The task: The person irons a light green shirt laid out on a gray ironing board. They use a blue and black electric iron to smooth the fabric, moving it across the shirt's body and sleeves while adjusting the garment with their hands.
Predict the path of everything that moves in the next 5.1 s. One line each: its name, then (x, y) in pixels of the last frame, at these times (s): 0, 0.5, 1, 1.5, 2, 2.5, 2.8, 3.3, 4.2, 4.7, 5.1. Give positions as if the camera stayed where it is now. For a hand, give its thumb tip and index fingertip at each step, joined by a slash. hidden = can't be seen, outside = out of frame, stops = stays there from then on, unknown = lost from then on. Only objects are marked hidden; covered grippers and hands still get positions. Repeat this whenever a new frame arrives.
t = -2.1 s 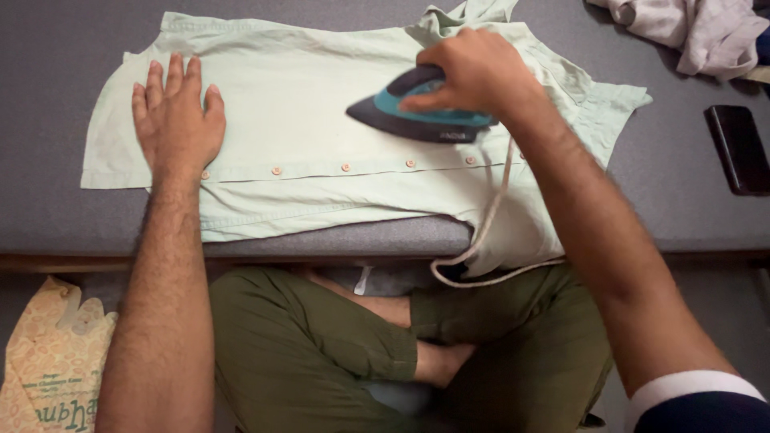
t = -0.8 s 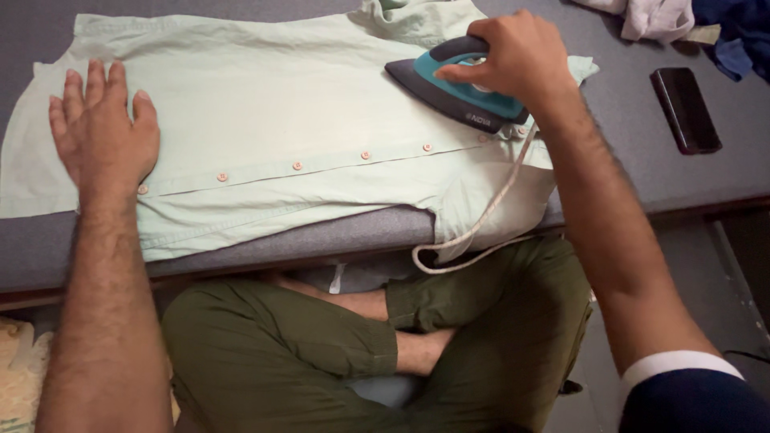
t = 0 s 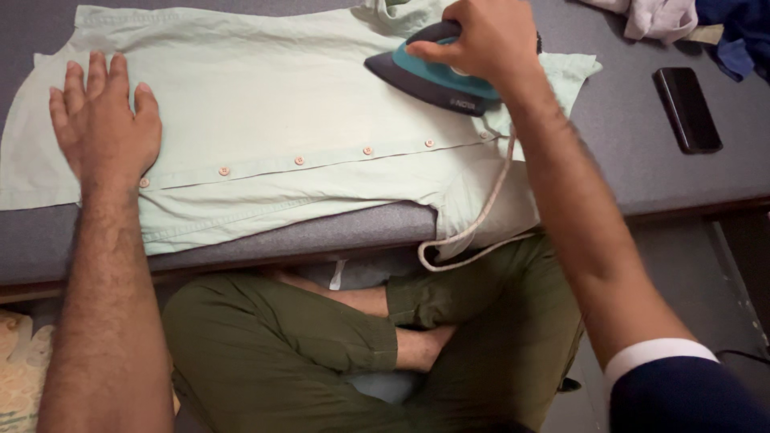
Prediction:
blue and black electric iron: (439, 70) (418, 107) (386, 74) (367, 111) (331, 96) (318, 98) (301, 71) (284, 121) (242, 132) (219, 89) (198, 150)
left hand: (141, 92)/(114, 57) (141, 92)/(113, 57) (140, 90)/(113, 56) (143, 90)/(115, 57) (141, 91)/(113, 58) (142, 91)/(114, 57) (144, 92)/(116, 58) (145, 91)/(116, 57) (66, 103)/(49, 74) (62, 101)/(45, 78) (55, 104)/(43, 85)
right hand: (413, 55)/(452, 37) (393, 102)/(431, 71) (357, 64)/(395, 35) (337, 107)/(374, 72) (300, 88)/(336, 53) (285, 86)/(327, 56) (263, 54)/(301, 25) (245, 111)/(295, 77) (196, 129)/(234, 88) (154, 60)/(206, 42) (137, 146)/(191, 111)

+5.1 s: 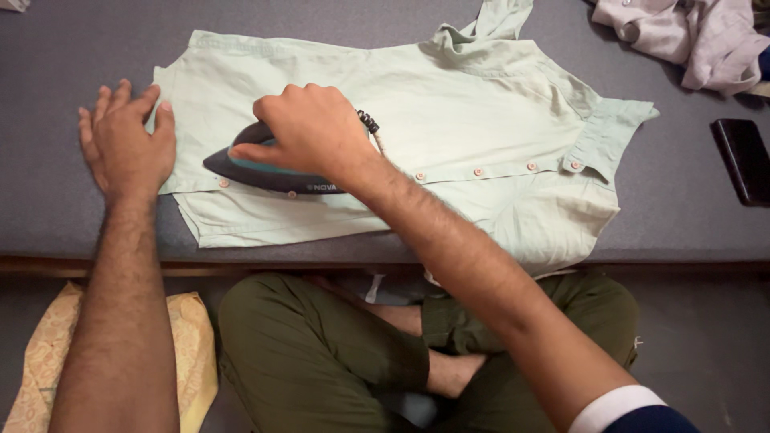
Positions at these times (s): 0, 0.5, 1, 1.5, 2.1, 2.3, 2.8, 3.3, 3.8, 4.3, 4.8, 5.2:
blue and black electric iron: (282, 159) (252, 106) (241, 159) (242, 112) (333, 147) (311, 144) (333, 150) (406, 143) (360, 148) (511, 131) (402, 130) (354, 129)
left hand: (166, 110)/(158, 93) (161, 107)/(155, 90) (154, 103)/(154, 89) (147, 108)/(160, 89) (148, 115)/(166, 94) (147, 115)/(167, 95) (146, 113)/(165, 94) (179, 103)/(186, 77) (269, 105)/(256, 79) stops
right hand: (235, 150)/(280, 125) (194, 83)/(241, 70) (209, 169)/(226, 121) (210, 115)/(231, 72) (313, 158)/(333, 116) (291, 161)/(308, 114) (313, 161)/(329, 128) (386, 151)/(411, 115) (328, 141)/(369, 116) (489, 121)/(520, 100) (372, 118)/(414, 101) (322, 116)/(362, 93)

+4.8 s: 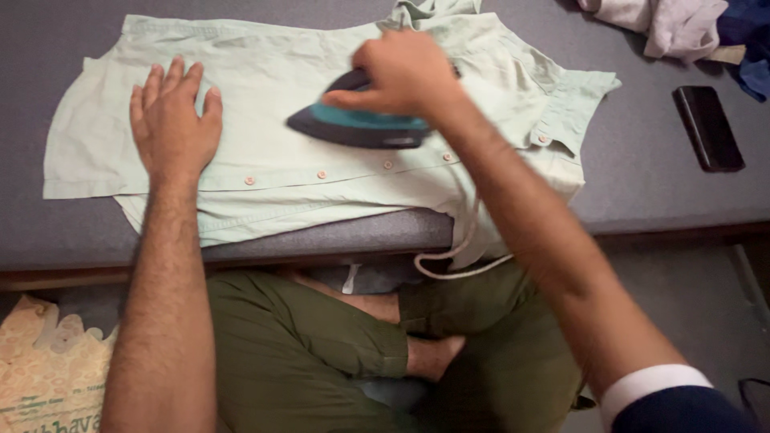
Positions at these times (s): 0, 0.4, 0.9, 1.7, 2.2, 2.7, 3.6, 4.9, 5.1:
blue and black electric iron: (363, 114) (312, 115) (415, 92) (420, 98) (331, 101) (197, 112) (339, 121) (412, 106) (412, 106)
left hand: (214, 93)/(198, 65) (216, 94)/(200, 66) (214, 94)/(199, 67) (409, 113)/(359, 61) (335, 132)/(309, 80) (193, 127)/(154, 89) (337, 115)/(318, 87) (105, 56)/(68, 73) (135, 54)/(103, 62)
right hand: (330, 103)/(375, 83) (275, 103)/(317, 76) (388, 74)/(424, 58) (493, 124)/(487, 97) (460, 131)/(460, 106) (455, 136)/(455, 108) (453, 135)/(451, 108) (463, 132)/(461, 102) (461, 132)/(459, 102)

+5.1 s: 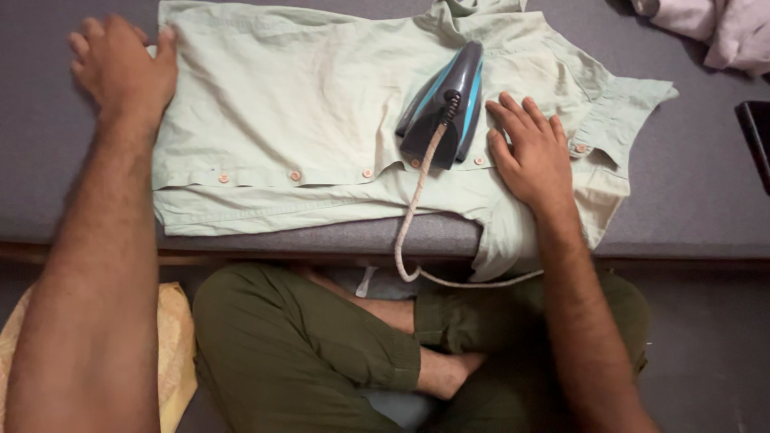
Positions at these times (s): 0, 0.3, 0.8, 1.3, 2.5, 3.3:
blue and black electric iron: (443, 106) (443, 106) (443, 106) (443, 106) (443, 106) (355, 90)
left hand: (171, 43)/(140, 49) (141, 23)/(127, 20) (111, 14)/(89, 4) (228, 171)/(196, 122) (329, 182)/(296, 139) (352, 86)/(340, 43)
right hand: (492, 137)/(492, 106) (494, 137)/(494, 105) (494, 138)/(493, 106) (485, 137)/(490, 99) (510, 150)/(509, 124) (493, 138)/(491, 108)

